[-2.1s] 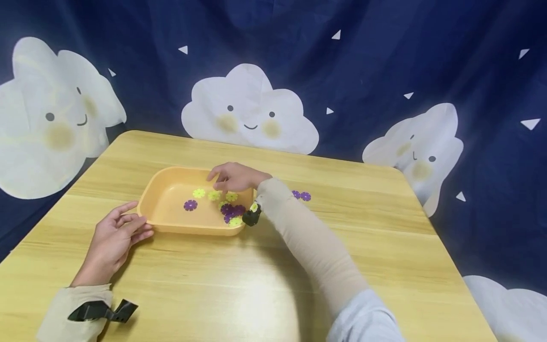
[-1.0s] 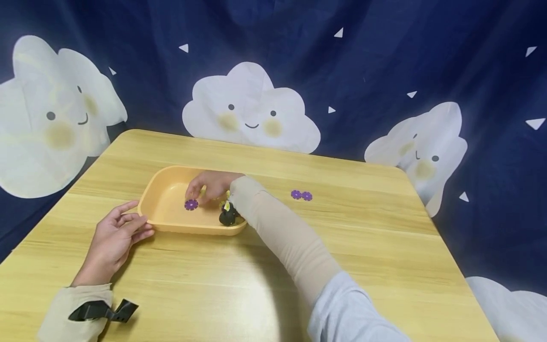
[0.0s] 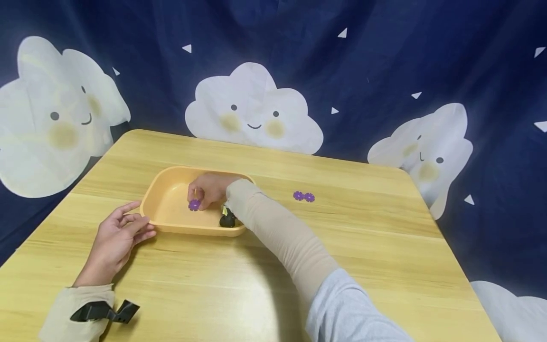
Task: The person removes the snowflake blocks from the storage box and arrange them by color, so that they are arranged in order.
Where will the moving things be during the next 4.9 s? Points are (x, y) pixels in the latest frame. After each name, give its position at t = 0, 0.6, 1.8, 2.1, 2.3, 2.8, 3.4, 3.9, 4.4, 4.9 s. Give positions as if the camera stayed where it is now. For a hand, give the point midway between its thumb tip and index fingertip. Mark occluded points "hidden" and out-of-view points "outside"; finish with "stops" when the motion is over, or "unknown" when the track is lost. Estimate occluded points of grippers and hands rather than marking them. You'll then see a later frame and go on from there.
purple snowflake block: (195, 204) (195, 198) (222, 173) (231, 172) (241, 172) (258, 172) (276, 176) (291, 181) (307, 186) (313, 190)
right hand: (193, 206) (191, 201) (214, 176) (224, 175) (233, 175) (253, 173) (274, 176) (290, 182) (305, 187) (313, 190)

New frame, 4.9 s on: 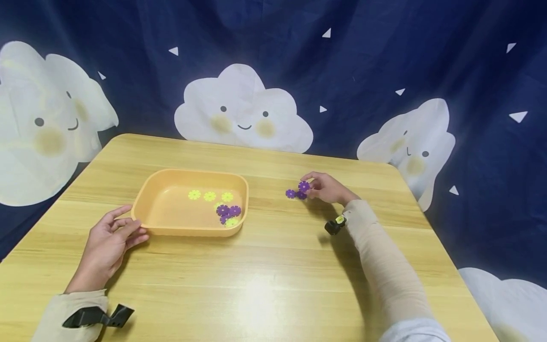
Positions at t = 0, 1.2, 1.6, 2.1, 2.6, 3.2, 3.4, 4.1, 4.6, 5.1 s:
purple snowflake block: (304, 187) (312, 194) stops
right hand: (304, 188) (312, 196) (310, 197) (311, 197) (309, 196) (299, 188) (295, 185) (278, 179) (260, 178) (243, 182)

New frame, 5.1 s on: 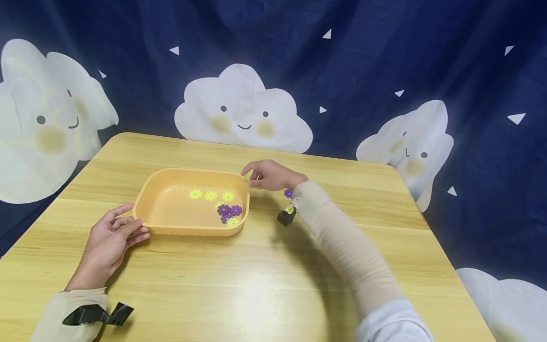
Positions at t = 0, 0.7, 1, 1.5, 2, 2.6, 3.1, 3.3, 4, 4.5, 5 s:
purple snowflake block: (224, 210) (224, 210) (224, 210) (210, 209) (197, 205) (197, 205) (197, 204) (198, 204) (199, 194) (203, 189) (215, 181)
right hand: (243, 181) (216, 188) (207, 195) (189, 201) (186, 196) (195, 204) (194, 206) (196, 207) (193, 201) (196, 194) (210, 183)

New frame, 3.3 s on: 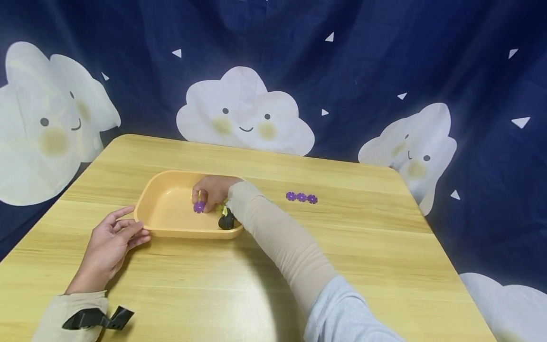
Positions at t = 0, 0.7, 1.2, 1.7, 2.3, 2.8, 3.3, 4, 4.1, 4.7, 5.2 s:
purple snowflake block: (199, 206) (201, 197) (205, 192) (217, 183) (241, 175) (266, 172) (286, 175) (307, 180) (308, 181) (319, 190) (323, 196)
right hand: (198, 209) (194, 203) (197, 196) (212, 185) (237, 176) (262, 174) (283, 177) (304, 183) (307, 184) (318, 192) (323, 198)

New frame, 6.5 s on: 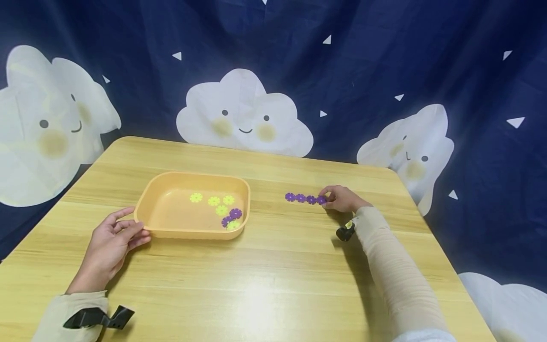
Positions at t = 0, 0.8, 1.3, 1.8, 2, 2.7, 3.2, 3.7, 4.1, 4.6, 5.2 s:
purple snowflake block: (236, 214) (236, 214) (236, 214) (236, 214) (236, 214) (236, 214) (236, 214) (236, 214) (236, 214) (231, 213) (206, 208)
right hand: (320, 203) (310, 192) (296, 187) (282, 182) (276, 179) (251, 172) (231, 174) (215, 179) (206, 188) (199, 188) (189, 186)

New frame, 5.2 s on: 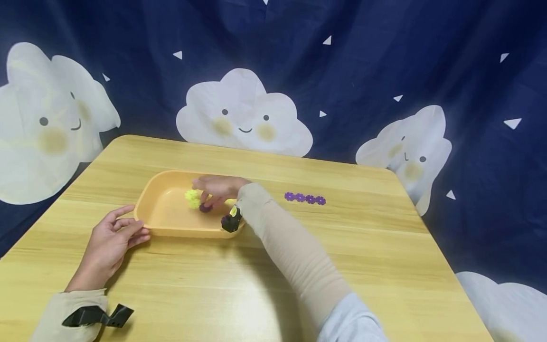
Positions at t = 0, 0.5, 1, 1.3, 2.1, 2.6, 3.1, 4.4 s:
purple snowflake block: (206, 207) (206, 207) (205, 208) (206, 207) (204, 196) (211, 188) (229, 181) (307, 193)
right hand: (189, 185) (201, 201) (201, 207) (203, 209) (200, 196) (207, 189) (225, 181) (305, 192)

